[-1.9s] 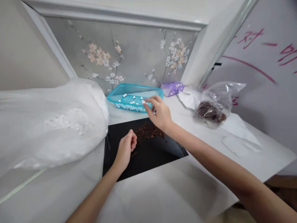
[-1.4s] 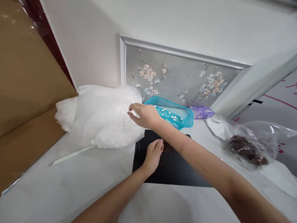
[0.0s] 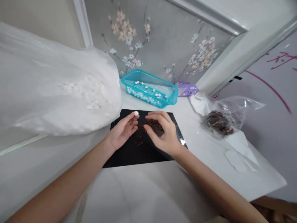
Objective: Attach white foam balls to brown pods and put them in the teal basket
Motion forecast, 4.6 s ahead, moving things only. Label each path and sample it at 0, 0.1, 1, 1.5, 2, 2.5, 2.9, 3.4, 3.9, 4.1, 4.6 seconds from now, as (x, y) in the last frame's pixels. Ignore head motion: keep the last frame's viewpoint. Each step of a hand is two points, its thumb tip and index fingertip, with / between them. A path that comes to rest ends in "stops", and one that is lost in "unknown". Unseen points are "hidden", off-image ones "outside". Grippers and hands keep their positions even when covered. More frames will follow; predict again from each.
white foam ball: (136, 113) (136, 114) (149, 127) (152, 132) stops
left hand: (136, 115)/(138, 115) (134, 114)/(136, 114) (149, 128)/(151, 127) (152, 132)/(155, 130) (152, 132)/(154, 131) (152, 133)/(154, 132) (152, 133)/(153, 133) (152, 134)/(153, 133) (152, 134)/(152, 133) (151, 133)/(152, 130) (153, 138)/(151, 134)
right hand: (146, 129)/(144, 122) (147, 138)/(144, 132) (161, 137)/(159, 139) (159, 135)/(158, 138) (157, 136)/(158, 139) (157, 136)/(157, 139) (156, 135)/(156, 139) (155, 134)/(158, 137) (155, 133)/(157, 137) (156, 132)/(157, 135) (153, 136)/(155, 134)

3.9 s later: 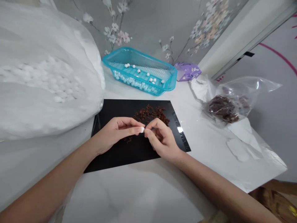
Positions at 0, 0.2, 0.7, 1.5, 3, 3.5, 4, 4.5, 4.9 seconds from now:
white foam ball: hidden hidden hidden hidden hidden (119, 96) (129, 111) (127, 109) (138, 118)
small brown pod: hidden hidden hidden hidden hidden hidden hidden (129, 137) (144, 119)
left hand: (142, 130)/(143, 128) (141, 130)/(142, 126) (143, 135)/(142, 130) (141, 133)/(138, 115) (138, 133)/(138, 119) (115, 106)/(126, 107) (129, 112)/(131, 114) (126, 110)/(131, 110) (139, 120)/(141, 119)
right hand: (145, 130)/(149, 134) (147, 128)/(149, 131) (143, 133)/(146, 130) (144, 132)/(147, 125) (75, 94)/(77, 95) (121, 99)/(119, 95) (136, 131)/(131, 124) (133, 137)/(130, 138) (146, 119)/(146, 122)

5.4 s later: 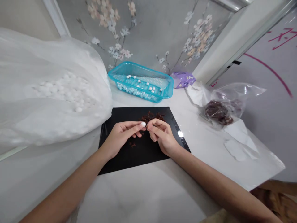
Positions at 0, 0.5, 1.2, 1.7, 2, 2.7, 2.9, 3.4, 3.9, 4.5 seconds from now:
white foam ball: (143, 125) (143, 125) (142, 125) (142, 125) (142, 126) (141, 123) (141, 124) (141, 125) (151, 87) hidden
left hand: (143, 126)/(146, 125) (143, 126)/(145, 126) (143, 126)/(143, 126) (142, 127)/(143, 128) (143, 128)/(144, 129) (143, 126)/(142, 123) (143, 129)/(141, 124) (143, 128)/(140, 127) (133, 118)/(139, 125) (133, 124)/(135, 127)
right hand: (149, 126)/(149, 128) (148, 126)/(149, 128) (146, 126)/(147, 128) (146, 127)/(147, 129) (145, 128)/(140, 123) (146, 126)/(144, 123) (146, 124)/(145, 125) (144, 132)/(144, 125) (152, 92)/(152, 91) (91, 102)/(88, 103)

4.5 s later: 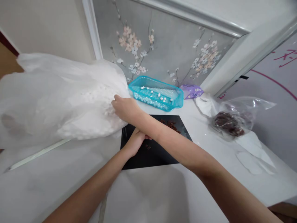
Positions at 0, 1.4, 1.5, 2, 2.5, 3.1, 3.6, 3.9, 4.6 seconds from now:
white foam ball: hidden (152, 122) (152, 122) (153, 122) (160, 131) (160, 131) (160, 130) (160, 130) (160, 132)
small brown pod: hidden (150, 144) (150, 144) (157, 131) (164, 127) (162, 128) (161, 127) (161, 127) hidden
left hand: (151, 126)/(152, 129) (152, 122)/(150, 119) (152, 122)/(150, 119) (153, 122)/(154, 120) (160, 132)/(160, 129) (160, 131)/(160, 130) (160, 130)/(160, 128) (160, 130)/(160, 129) (160, 133)/(160, 132)
right hand: (118, 107)/(115, 107) (154, 146)/(151, 146) (154, 146)/(150, 145) (159, 131)/(159, 132) (167, 130)/(165, 128) (166, 131)/(162, 129) (162, 134)/(162, 128) (161, 134)/(163, 130) (161, 136)/(165, 135)

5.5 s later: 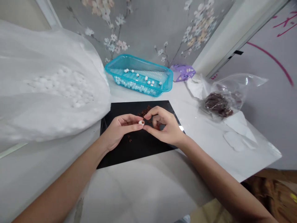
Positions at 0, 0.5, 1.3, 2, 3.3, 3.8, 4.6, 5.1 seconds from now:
white foam ball: hidden hidden hidden hidden (125, 107) (128, 109) (136, 114) (137, 116)
small brown pod: hidden hidden hidden hidden hidden (130, 126) (138, 118) (140, 117)
left hand: (142, 126)/(142, 121) (142, 123)/(141, 118) (142, 123)/(131, 122) (129, 112)/(129, 114) (124, 109)/(126, 108) (127, 111)/(129, 109) (136, 116)/(138, 113) (136, 117)/(140, 114)
right hand: (145, 128)/(146, 121) (143, 126)/(143, 120) (142, 128)/(145, 128) (139, 73)/(142, 66) (133, 130)/(130, 123) (133, 130)/(131, 131) (140, 119)/(141, 120) (138, 120)/(142, 118)

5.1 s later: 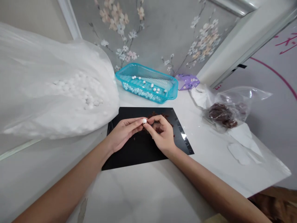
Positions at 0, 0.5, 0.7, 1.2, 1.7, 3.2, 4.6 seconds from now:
white foam ball: (144, 121) (145, 122) (145, 123) (145, 122) (144, 122) (146, 123) (158, 91)
right hand: (145, 125)/(148, 123) (148, 126)/(143, 119) (149, 126)/(142, 119) (148, 125)/(143, 119) (147, 127)/(143, 120) (150, 125)/(145, 122) (157, 94)/(157, 93)

